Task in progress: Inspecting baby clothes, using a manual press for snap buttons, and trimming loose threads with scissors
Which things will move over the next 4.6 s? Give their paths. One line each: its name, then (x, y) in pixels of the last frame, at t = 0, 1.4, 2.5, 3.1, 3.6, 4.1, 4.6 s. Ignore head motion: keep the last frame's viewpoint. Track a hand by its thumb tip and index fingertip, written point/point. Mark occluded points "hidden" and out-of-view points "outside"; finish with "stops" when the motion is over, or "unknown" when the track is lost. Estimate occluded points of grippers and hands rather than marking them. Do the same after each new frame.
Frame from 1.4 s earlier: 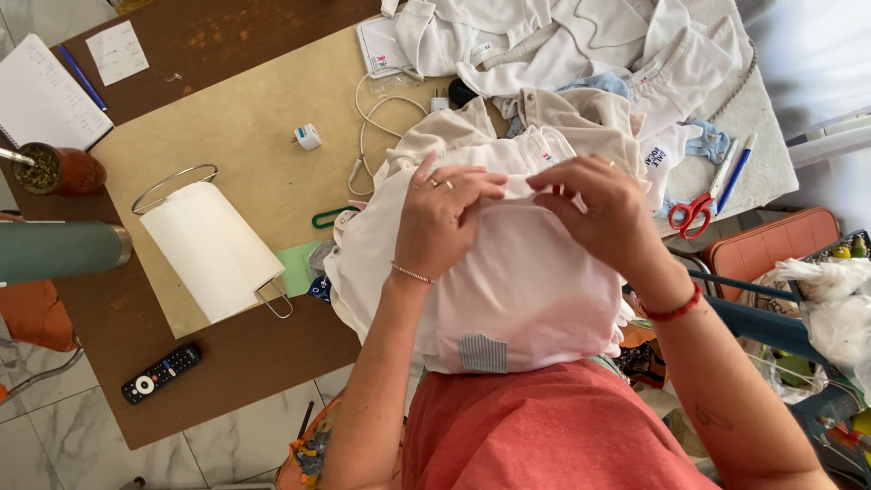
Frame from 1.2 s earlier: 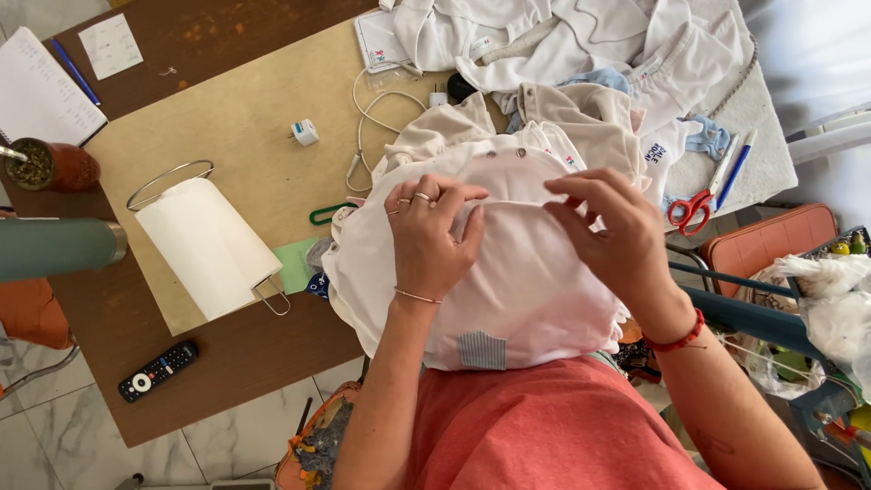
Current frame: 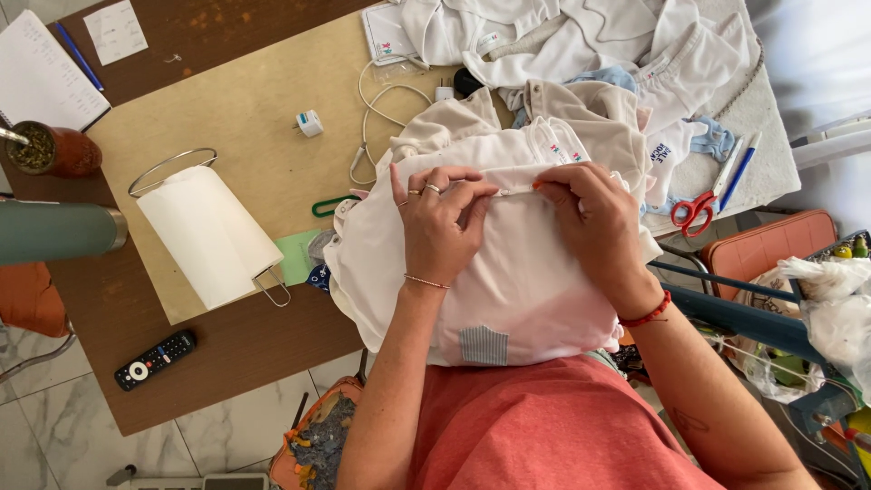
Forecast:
white baby shirt with gray striped pocket: (504, 272) (502, 269) (517, 265) (518, 264) (518, 263) (530, 260) (576, 272)
small orange marking crayon: (539, 185) (510, 196) (543, 188) (540, 196) (535, 197) (702, 156) (673, 190)
left hand: (492, 193)/(493, 194) (501, 196)/(497, 204) (493, 195)/(509, 195) (511, 206)/(522, 192) (516, 203)/(520, 191) (506, 209)/(487, 196) (551, 236)/(538, 242)
right hand: (541, 180)/(542, 179) (513, 184)/(512, 188) (560, 179)/(554, 181) (549, 185)/(547, 189) (542, 186)/(539, 189) (710, 159)/(708, 156) (697, 239)/(704, 222)

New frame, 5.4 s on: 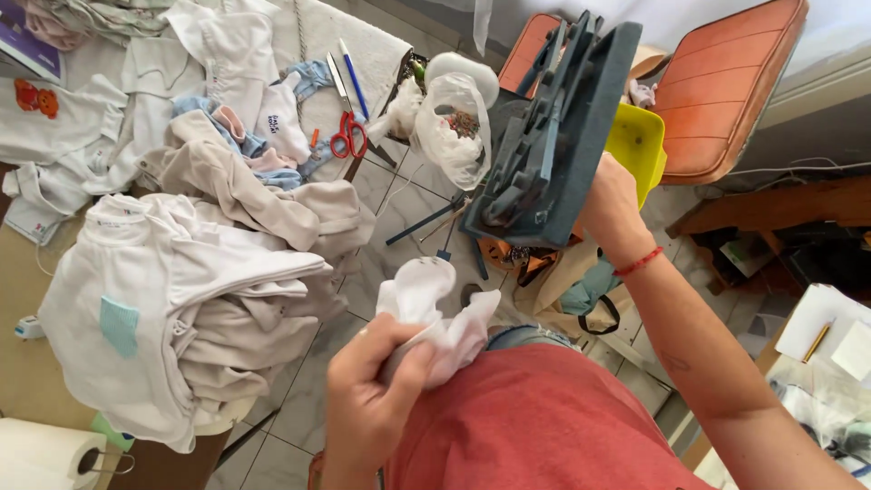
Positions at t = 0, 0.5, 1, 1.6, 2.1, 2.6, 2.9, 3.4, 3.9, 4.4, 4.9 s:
white baby shirt with gray striped pocket: (435, 316) (413, 278) (417, 272) (450, 256) (434, 214) (423, 202) (413, 206) (407, 201) (441, 272) (423, 260) (438, 253)
left hand: (429, 347)/(435, 346) (457, 289)/(463, 289) (453, 281)/(463, 287) (464, 241)/(467, 240) (457, 216)/(459, 219) (451, 215)/(451, 219) (450, 214)/(452, 218) (442, 239)/(442, 236) (436, 270)/(447, 273) (442, 276)/(454, 271) (452, 271)/(464, 269)
right hand: (559, 175)/(569, 173) (536, 200)/(544, 199) (537, 228)/(536, 224) (493, 241)/(490, 225) (512, 222)/(499, 209) (521, 228)/(510, 216) (519, 222)/(507, 210) (497, 228)/(495, 219) (503, 224)/(497, 199) (499, 226)/(493, 195) (524, 223)/(516, 202)

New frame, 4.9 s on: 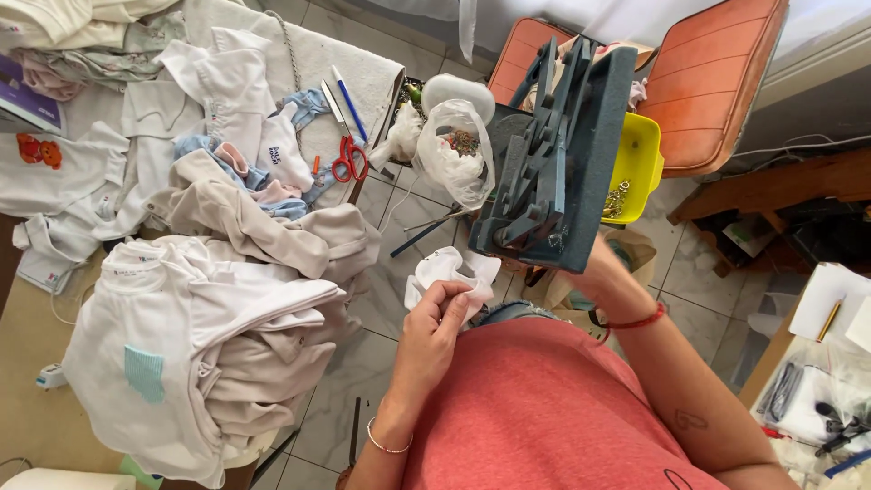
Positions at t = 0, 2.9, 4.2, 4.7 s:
white baby shirt with gray striped pocket: (449, 276) (486, 267) (443, 246) (429, 241)
left hand: (464, 293)/(475, 289) (476, 257)/(481, 257) (467, 243)/(471, 248) (455, 265)/(451, 262)
right hand: (529, 235)/(519, 214) (542, 246)/(498, 239) (491, 242)/(495, 216) (480, 270)/(486, 256)

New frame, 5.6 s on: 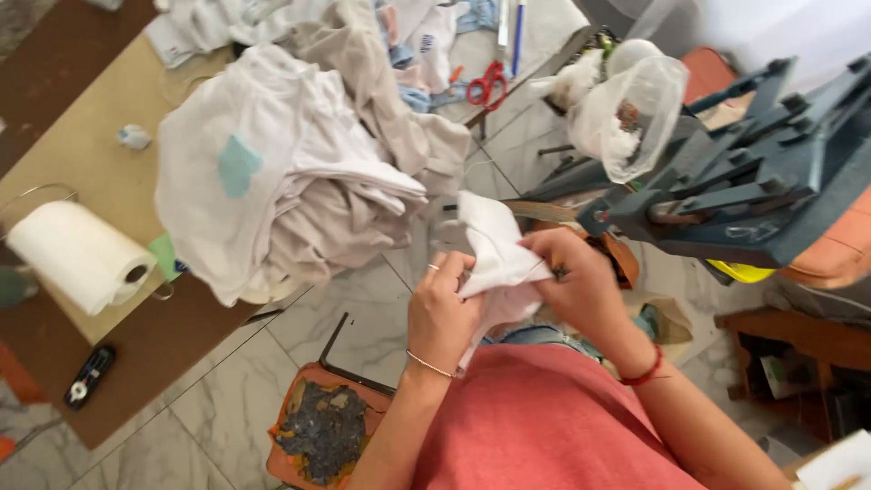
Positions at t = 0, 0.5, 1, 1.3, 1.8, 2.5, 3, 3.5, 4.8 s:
white baby shirt with gray striped pocket: (497, 265) (450, 270) (385, 202) (334, 183) (253, 150) (218, 146) (233, 156) (254, 164) (206, 152)
red-handled scissors: (493, 71) (493, 71) (493, 71) (493, 71) (493, 71) (493, 71) (493, 71) (493, 71) (255, 185)
left hand: (489, 283)/(478, 275) (423, 244)/(436, 209) (337, 159)/(356, 165) (267, 123)/(306, 132) (208, 138)/(192, 123) (185, 159)/(189, 161) (210, 173)/(210, 188) (217, 192)/(204, 189) (165, 186)/(176, 194)
right hand: (518, 274)/(533, 258) (491, 240)/(472, 213) (417, 156)/(408, 168) (372, 124)/(366, 137) (375, 90)/(381, 77) (358, 87)/(355, 68) (252, 176)/(226, 156) (291, 132)/(284, 132) (285, 180)/(286, 243)

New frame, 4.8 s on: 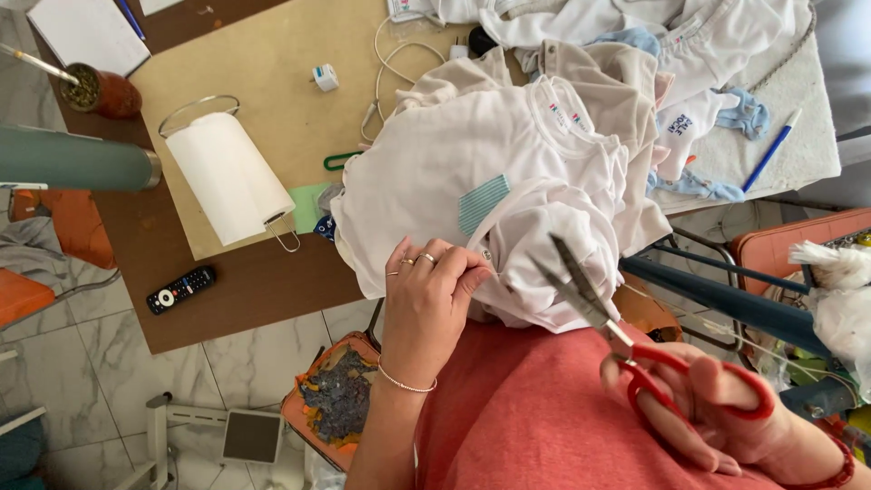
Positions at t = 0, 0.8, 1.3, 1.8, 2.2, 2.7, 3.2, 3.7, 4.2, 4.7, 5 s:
white baby shirt with gray striped pocket: (544, 252) (545, 254) (555, 257) (575, 261) (578, 259) (577, 258) (558, 257) (566, 267) (595, 271) (573, 228) (543, 220)
red-handled scissors: (623, 343) (585, 372) (696, 311) (690, 383) (657, 378) (653, 365) (715, 327) (653, 247) (751, 212) (783, 243) outside
left hand: (489, 270)/(477, 268) (503, 283)/(487, 287) (495, 273)/(486, 260) (594, 268)/(580, 261) (575, 250)/(566, 252) (579, 255)/(567, 255) (416, 292)/(404, 284) (534, 275)/(538, 216) (567, 220)/(533, 211) (532, 274)/(539, 250) (540, 291)/(551, 298)
right hand: (691, 378)/(607, 396) (618, 409)/(570, 418) (682, 361)/(644, 330) (728, 416)/(653, 415) (707, 417)/(632, 417) (709, 408)/(623, 405) (694, 385)/(668, 351) (605, 271)/(627, 248) (657, 258)/(687, 235) (671, 274)/(714, 275) (734, 258)/(805, 253)

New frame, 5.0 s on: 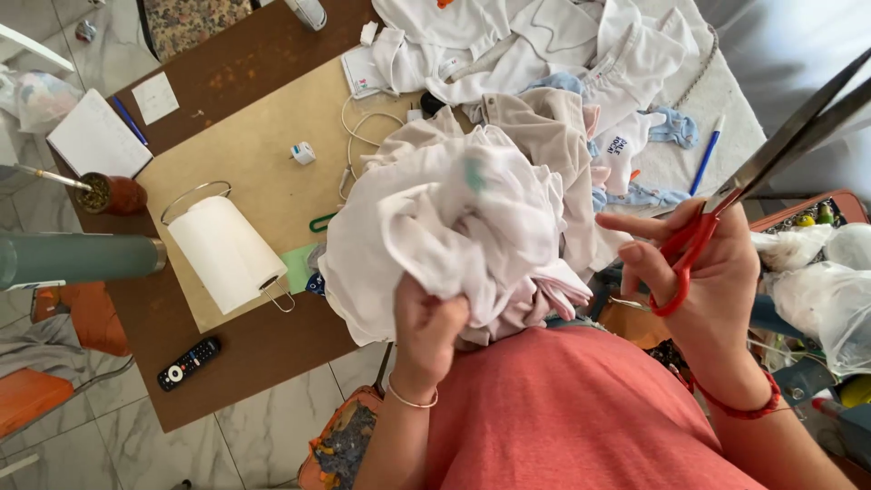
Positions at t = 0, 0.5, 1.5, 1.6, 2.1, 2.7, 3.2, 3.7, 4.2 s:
white baby shirt with gray striped pocket: (463, 238) (474, 271) (539, 314) (543, 305) (517, 244) (503, 233) (504, 225) stops
red-handled scissors: (719, 204) (696, 196) (629, 198) (637, 195) (687, 194) (593, 259) (535, 299) (531, 300) (588, 209)
left hand: (468, 297)/(475, 301) (359, 279)/(387, 243) (497, 310)/(512, 280) (537, 327)/(521, 286) (499, 258)/(520, 235) (484, 238)/(459, 219) (446, 209)/(448, 218) (431, 227)/(434, 239) (505, 246)/(499, 239)
right hand: (619, 245)/(667, 231) (605, 239)/(655, 223) (567, 270)/(614, 244) (571, 264)/(615, 242) (591, 246)/(646, 217) (600, 299)/(566, 283) (568, 325)/(528, 339) (541, 354)/(537, 349) (546, 253)/(558, 230)

